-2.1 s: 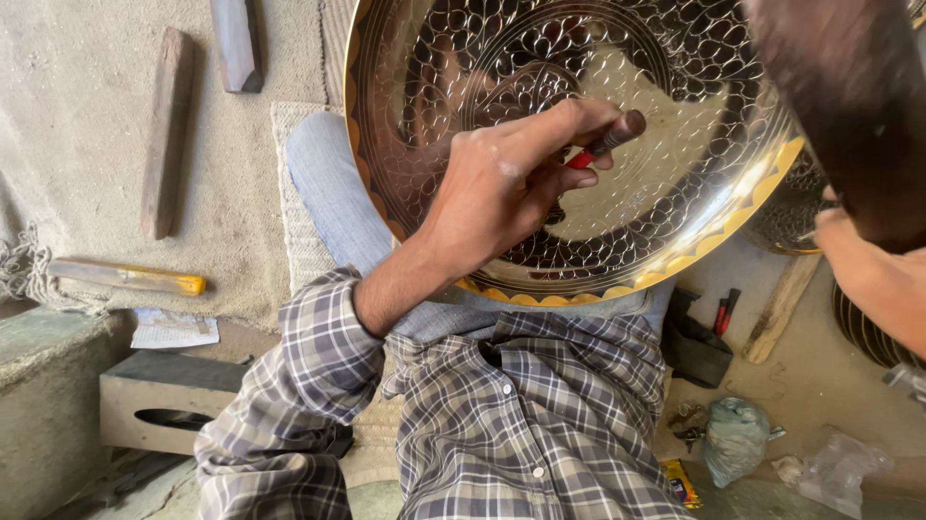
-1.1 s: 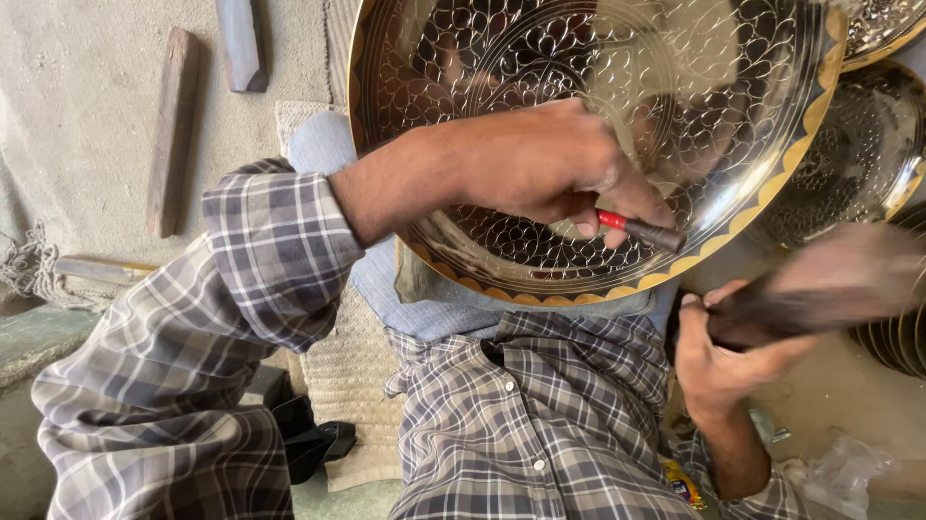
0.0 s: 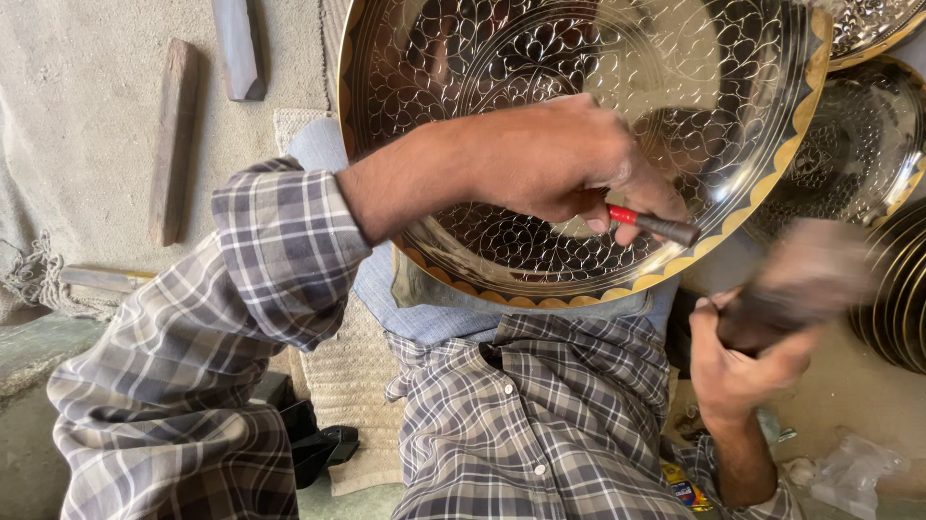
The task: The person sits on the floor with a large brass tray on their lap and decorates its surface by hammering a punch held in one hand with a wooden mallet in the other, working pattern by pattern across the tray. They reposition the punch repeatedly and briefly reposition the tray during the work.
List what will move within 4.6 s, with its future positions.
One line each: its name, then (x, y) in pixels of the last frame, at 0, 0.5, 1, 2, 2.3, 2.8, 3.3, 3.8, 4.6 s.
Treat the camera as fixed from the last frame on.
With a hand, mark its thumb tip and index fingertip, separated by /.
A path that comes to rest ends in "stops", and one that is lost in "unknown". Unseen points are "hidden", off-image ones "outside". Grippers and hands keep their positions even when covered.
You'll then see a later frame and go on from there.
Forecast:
metal punch with red band: (642, 221) (628, 170) (531, 143) (618, 163) (643, 192) (636, 232) (665, 192) (653, 227) (631, 163)
dark wooden mallet block: (790, 286) (757, 197) (736, 98) (763, 155) (862, 197) (730, 252) (760, 262) (757, 269) (881, 168)
left hand: (611, 232)/(685, 219) (611, 179)/(659, 141) (556, 157)/(526, 117) (612, 181)/(647, 136) (621, 202)/(675, 174) (607, 244)/(683, 229) (633, 213)/(706, 178) (615, 233)/(685, 224) (602, 176)/(639, 131)
right hand: (718, 303)/(803, 303) (763, 258)/(857, 197) (819, 178)/(807, 103) (805, 235)/(825, 168) (756, 268)/(817, 206) (709, 295)/(807, 269) (692, 304)/(794, 274) (726, 316)/(850, 306) (782, 248)/(844, 173)

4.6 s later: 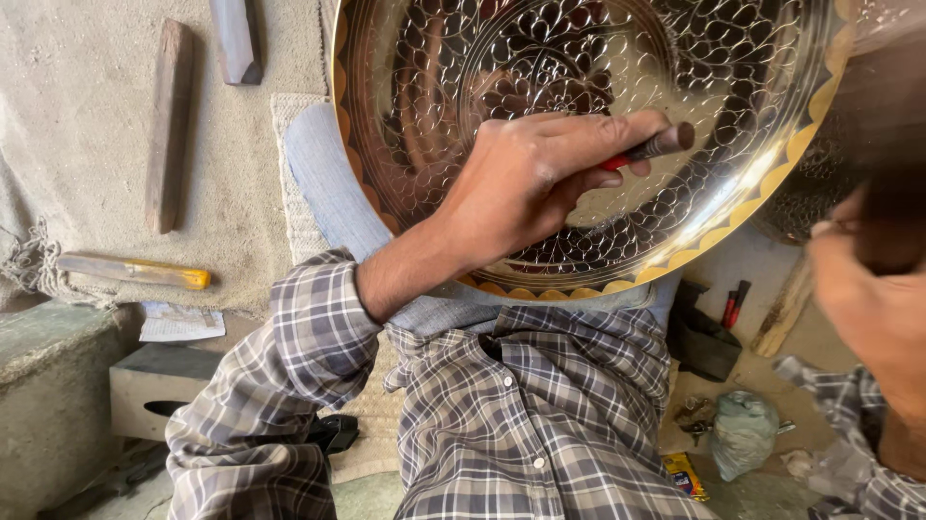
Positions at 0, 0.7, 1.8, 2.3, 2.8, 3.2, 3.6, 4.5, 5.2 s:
metal punch with red band: (637, 152) (543, 142) (655, 191) (657, 183) (663, 176) (622, 143) (601, 128) (633, 150) (548, 441)
dark wooden mallet block: (891, 159) (880, 71) (788, 210) (763, 235) (800, 206) (799, 130) (871, 84) (805, 138) (815, 295)
left hand: (606, 165)/(645, 119) (573, 155)/(543, 119) (628, 203)/(696, 172) (625, 195)/(701, 162) (638, 186)/(700, 150) (603, 164)/(632, 108) (606, 154)/(603, 100) (619, 167)/(649, 127) outside
right hand: (788, 240)/(854, 164) (827, 160)/(796, 78) (749, 272)/(860, 221) (720, 295)/(810, 255) (785, 265)/(886, 209) (818, 182)/(823, 167) (840, 161)/(846, 143) (844, 230)/(851, 189) (697, 267)/(821, 257)

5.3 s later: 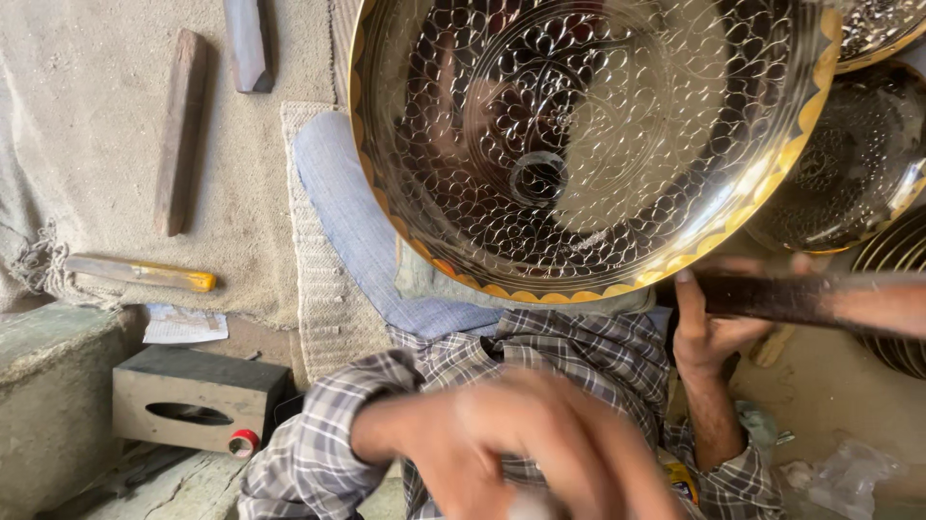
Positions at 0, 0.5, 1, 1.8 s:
metal punch with red band: (530, 507) (587, 73) (607, 94) (616, 95)
dark wooden mallet block: (810, 300) (825, 278) (870, 267) (895, 280)
left hand: (534, 497)/(562, 489) (601, 114)/(591, 22) (616, 126)/(617, 54) (615, 126)/(631, 49)
right hand: (690, 278)/(801, 262) (731, 283)/(829, 237) (811, 253)/(830, 258) (845, 218)/(867, 208)

